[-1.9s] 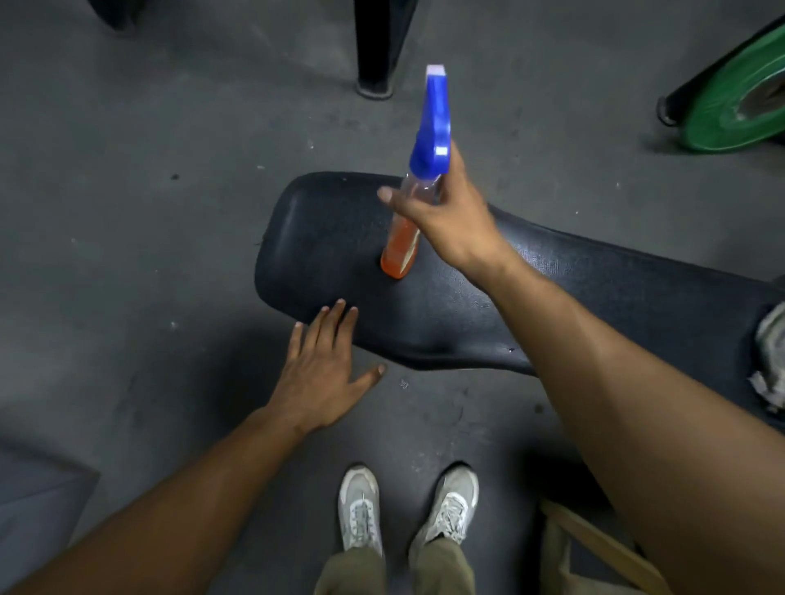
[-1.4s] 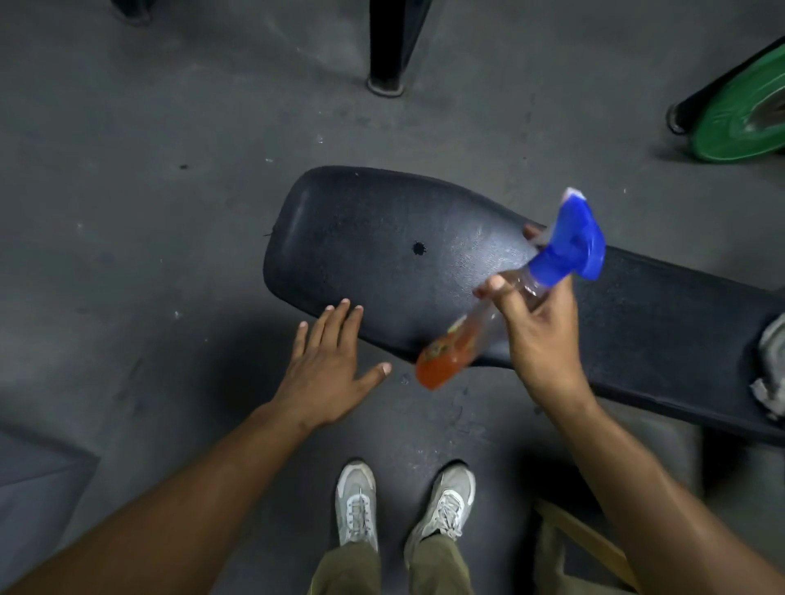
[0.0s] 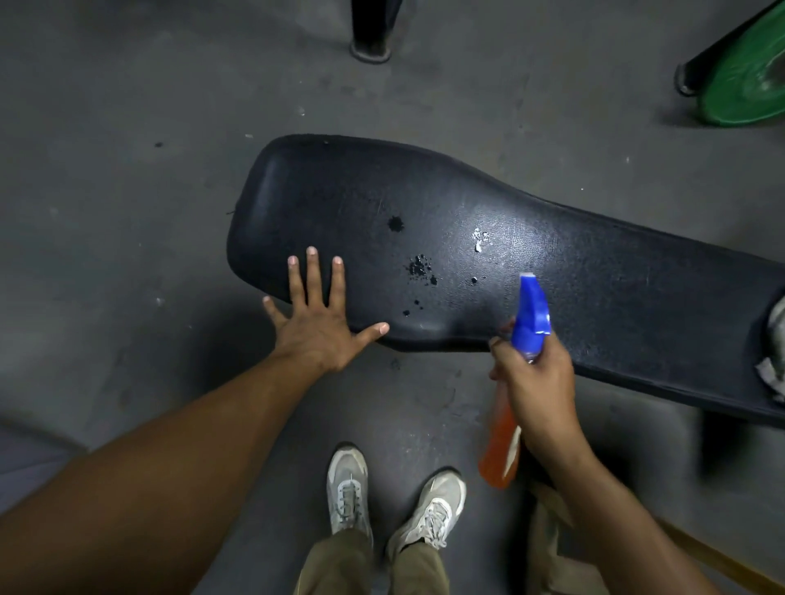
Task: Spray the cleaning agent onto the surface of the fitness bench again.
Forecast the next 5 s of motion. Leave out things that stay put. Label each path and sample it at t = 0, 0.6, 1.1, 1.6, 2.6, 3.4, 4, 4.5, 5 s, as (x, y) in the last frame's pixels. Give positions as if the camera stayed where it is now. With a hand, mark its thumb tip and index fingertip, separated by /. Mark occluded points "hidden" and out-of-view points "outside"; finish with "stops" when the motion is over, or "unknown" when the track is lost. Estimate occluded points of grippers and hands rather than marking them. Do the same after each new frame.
spray bottle with blue nozzle: (518, 383) (457, 346) (396, 311) (419, 298) (371, 344) (460, 440) (546, 417) outside outside
left hand: (390, 323)/(334, 260) (390, 324)/(334, 259) (384, 323)/(333, 260) (383, 324)/(332, 258) (339, 335)/(298, 278) (330, 325)/(273, 267) (418, 328)/(384, 260) (595, 378)/(584, 303) (631, 363)/(625, 294)
right hand: (492, 341)/(499, 337) (429, 306)/(442, 301) (361, 285)/(371, 274) (388, 260)/(401, 252) (325, 329)/(332, 315) (421, 420)/(430, 402) (520, 381)/(525, 361) (770, 310)/outside outside

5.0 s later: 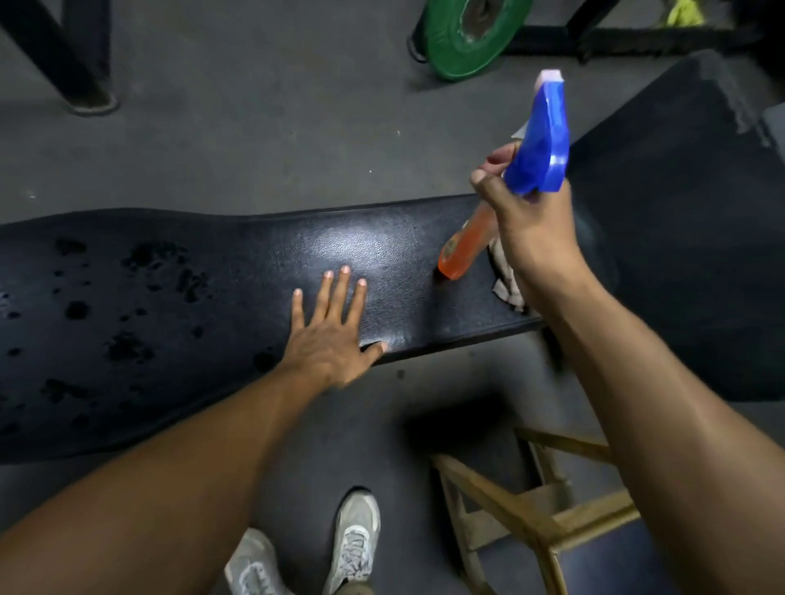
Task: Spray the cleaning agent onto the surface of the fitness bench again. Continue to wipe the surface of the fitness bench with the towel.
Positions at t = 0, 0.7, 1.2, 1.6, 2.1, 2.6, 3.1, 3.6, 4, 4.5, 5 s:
striped gray towel: (505, 276) (505, 276) (505, 276) (524, 251) (436, 322) (278, 350) (232, 402) (218, 336) (206, 320) (208, 265) (229, 260)
left hand: (388, 338)/(359, 277) (393, 335)/(360, 277) (394, 333)/(361, 274) (393, 335)/(360, 275) (383, 321)/(358, 283) (273, 329)/(297, 322) (263, 459)/(270, 429) (164, 376)/(143, 347) (103, 373)/(35, 327) stops
right hand: (477, 178)/(492, 165) (472, 184)/(500, 149) (515, 247)/(539, 196) (506, 303)/(510, 280) (419, 366)/(422, 344) (324, 348)/(342, 334) (244, 338)/(224, 336) (247, 315)/(277, 269) (185, 342)/(205, 290) (199, 285)/(219, 239) (226, 291)/(235, 249)

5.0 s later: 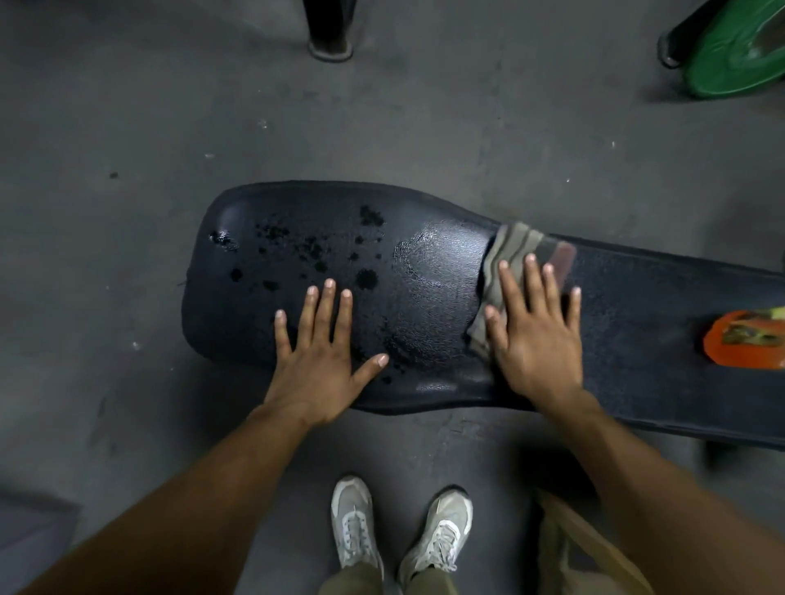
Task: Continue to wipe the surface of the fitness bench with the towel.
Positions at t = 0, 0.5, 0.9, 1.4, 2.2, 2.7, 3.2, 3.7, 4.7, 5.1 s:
striped gray towel: (520, 285) (440, 262) (434, 337) (435, 335) (332, 347) (315, 277) (435, 229) (382, 220) (346, 270) (352, 346)
left hand: (383, 350)/(340, 288) (383, 352)/(339, 288) (383, 352)/(339, 288) (383, 352)/(341, 288) (244, 306)/(215, 248) (246, 307)/(218, 250) (246, 306)/(214, 251) (244, 307)/(213, 249) (244, 308)/(217, 250) (247, 308)/(220, 248)
right hand: (493, 308)/(508, 266) (427, 296)/(429, 247) (415, 387)/(420, 333) (399, 372)/(425, 325) (305, 389)/(325, 342) (274, 306)/(305, 260) (416, 222)/(444, 195) (368, 217)/(382, 180) (299, 291)/(341, 256) (305, 372)/(344, 335)

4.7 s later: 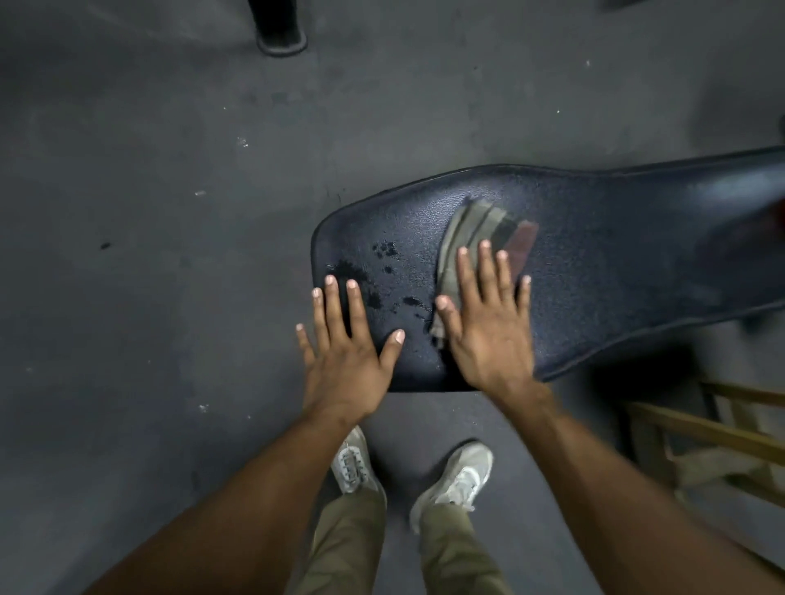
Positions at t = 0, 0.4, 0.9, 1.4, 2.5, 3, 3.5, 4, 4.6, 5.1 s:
striped gray towel: (482, 260) (507, 330) (445, 340) (473, 317) (383, 333) (396, 242) (373, 226) (334, 243) (370, 227) (508, 241)
left hand: (398, 329)/(345, 282) (398, 328)/(347, 280) (395, 330)/(348, 281) (360, 288)/(330, 233) (366, 233)/(361, 191) (341, 311)/(312, 258) (349, 319)/(309, 271) (351, 325)/(314, 275) (352, 345)/(307, 288) (406, 310)/(371, 246)
right hand: (445, 295)/(468, 248) (476, 368)/(495, 322) (406, 384)/(428, 332) (416, 340)/(455, 301) (362, 378)/(373, 329) (369, 262)/(387, 216) (348, 233)/(363, 188) (314, 236)/(313, 204) (363, 226)/(363, 192) (510, 270)/(511, 243)

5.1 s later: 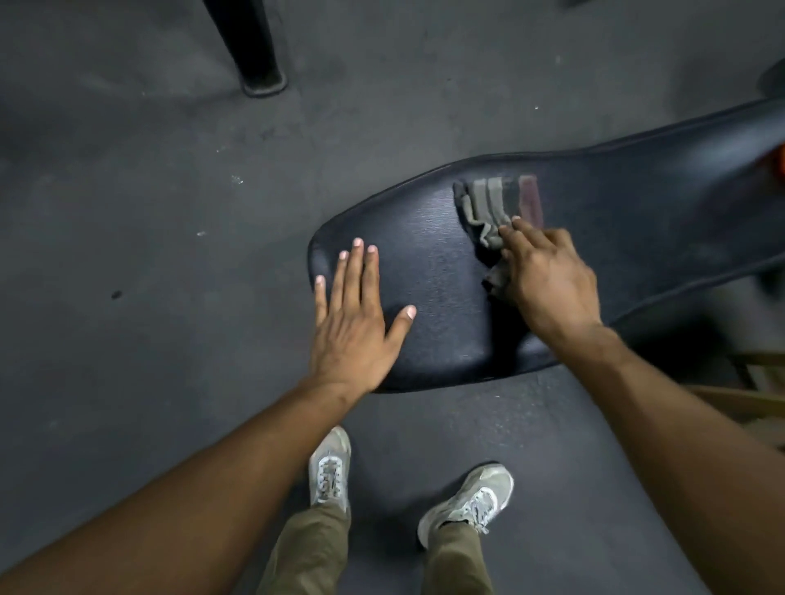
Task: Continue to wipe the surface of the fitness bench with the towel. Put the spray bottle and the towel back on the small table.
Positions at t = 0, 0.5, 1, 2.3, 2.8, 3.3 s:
spray bottle with blue nozzle: (780, 163) (780, 163) (780, 163) outside outside outside
striped gray towel: (500, 226) (742, 296) outside outside outside outside
left hand: (408, 305)/(366, 248) (633, 279)/(595, 202) outside outside outside outside
right hand: (507, 254)/(505, 228) outside/(772, 310) outside outside outside outside

